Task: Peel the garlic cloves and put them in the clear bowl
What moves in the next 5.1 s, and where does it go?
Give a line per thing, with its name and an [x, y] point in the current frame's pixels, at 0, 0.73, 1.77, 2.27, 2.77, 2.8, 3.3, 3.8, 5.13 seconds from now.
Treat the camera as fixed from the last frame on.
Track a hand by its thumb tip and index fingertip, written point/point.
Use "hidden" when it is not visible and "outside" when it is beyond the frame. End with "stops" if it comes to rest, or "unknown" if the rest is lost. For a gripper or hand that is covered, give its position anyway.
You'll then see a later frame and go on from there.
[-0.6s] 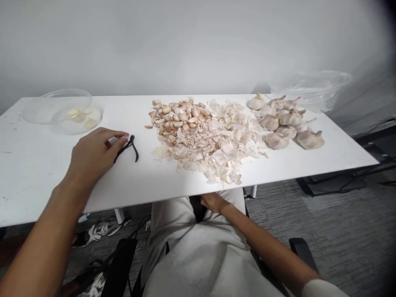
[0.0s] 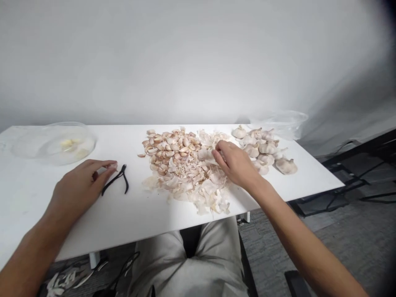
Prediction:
clear plastic bag: [280, 125] [280, 125] [280, 125] [285, 122] [262, 88] [257, 88] [215, 124] [213, 121] [212, 125]
right hand: [215, 153]/[217, 158] [198, 193]/[196, 166] [235, 175]/[239, 153] [262, 120]/[265, 116] [271, 89]/[270, 94] [266, 90]/[265, 94] [226, 137]/[219, 138] [203, 190]/[207, 149] unknown

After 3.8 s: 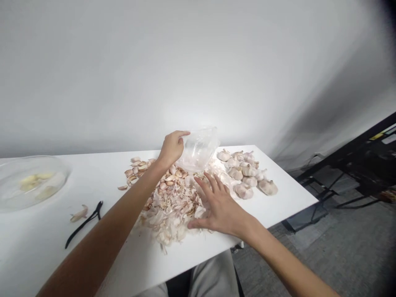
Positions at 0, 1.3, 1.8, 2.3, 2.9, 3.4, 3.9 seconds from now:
pile of papery garlic skins: [189, 206] hidden [198, 206] [200, 194] [205, 189] [209, 188] [216, 182]
left hand: [182, 139]/[191, 134] [188, 141]/[193, 132] [184, 138]/[186, 125] [184, 139]/[186, 125] [183, 139]/[186, 126] [184, 141]/[189, 128] [186, 142]/[190, 128]

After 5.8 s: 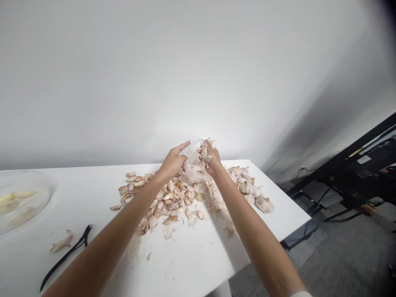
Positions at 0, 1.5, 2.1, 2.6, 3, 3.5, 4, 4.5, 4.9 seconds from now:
clear plastic bag: [196, 163] [196, 165] [196, 164] [198, 165] [197, 165] [199, 163] [197, 157] [188, 153] [187, 152]
pile of papery garlic skins: hidden [224, 194] [224, 194] [224, 194] [224, 194] [224, 194] [224, 194] [213, 190] [207, 190]
left hand: [189, 158]/[191, 142] [184, 164]/[193, 152] [184, 164]/[193, 151] [181, 166]/[193, 155] [181, 166]/[193, 157] [182, 164]/[192, 153] [180, 152]/[183, 138] [174, 145]/[170, 126] [172, 143]/[169, 124]

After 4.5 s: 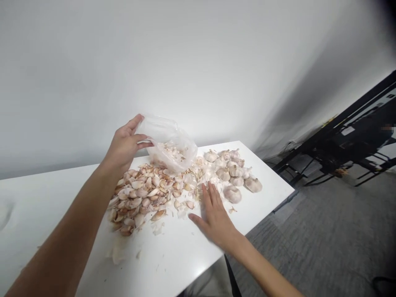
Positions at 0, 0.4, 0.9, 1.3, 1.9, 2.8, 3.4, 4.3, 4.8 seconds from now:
clear plastic bag: [170, 144] [168, 144] [169, 144] [172, 146] [177, 149] [175, 141] [174, 117] [179, 134] [188, 145]
pile of papery garlic skins: [201, 180] [195, 181] [195, 173] [198, 173] [207, 144] [201, 179] [185, 168] [216, 154] [196, 131]
left hand: [150, 137]/[144, 114] [147, 135]/[141, 112] [146, 136]/[143, 112] [151, 138]/[152, 115] [161, 145]/[166, 122] [160, 124]/[156, 96] [160, 84]/[152, 47] [172, 105]/[167, 81] [188, 116]/[188, 92]
right hand: [193, 215]/[203, 185] [191, 205]/[193, 168] [187, 176]/[189, 165] [193, 174]/[194, 171] [203, 133]/[200, 139] [209, 163]/[208, 170] [172, 172]/[176, 156] [209, 145]/[209, 145] [185, 119]/[184, 121]

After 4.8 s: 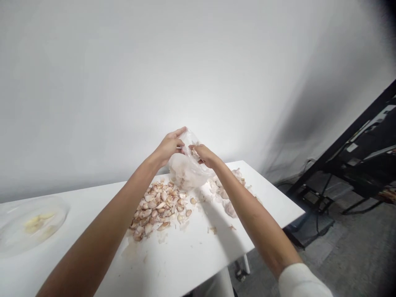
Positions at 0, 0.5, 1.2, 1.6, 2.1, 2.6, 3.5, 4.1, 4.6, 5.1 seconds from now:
clear plastic bag: [187, 165] [190, 166] [175, 150] [171, 142] hidden hidden [172, 149] [182, 151] stops
pile of papery garlic skins: [195, 154] [196, 166] [172, 163] [167, 157] hidden hidden [169, 166] [180, 168] [177, 169] [177, 170]
left hand: [186, 145]/[187, 128] [184, 153]/[189, 135] [171, 128]/[172, 113] [160, 125]/[163, 110] unknown
right hand: [187, 146]/[187, 147] [184, 151]/[184, 156] [194, 180]/[196, 174] [190, 189]/[190, 183] [180, 183]/[176, 182] [214, 195]/[212, 187] [200, 194]/[203, 187] [207, 205]/[213, 195] [193, 205]/[191, 188] [202, 231]/[200, 202]

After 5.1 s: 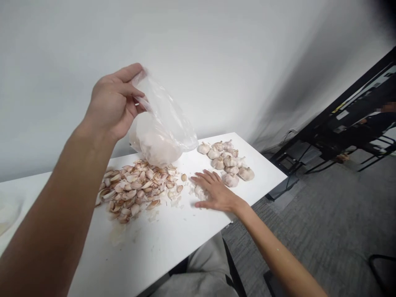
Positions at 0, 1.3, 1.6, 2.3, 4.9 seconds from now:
clear plastic bag: [162, 122] [188, 136] [204, 144] [206, 126] hidden
pile of papery garlic skins: [158, 145] [180, 154] [201, 158] [206, 144] hidden
left hand: [150, 99]/[151, 67] [182, 108]/[191, 86] [196, 112]/[212, 90] [183, 101]/[193, 83] [139, 135]/[146, 128]
right hand: [195, 206]/[191, 178] [220, 161]/[220, 175] [190, 116]/[192, 125] [206, 127]/[202, 123] unknown

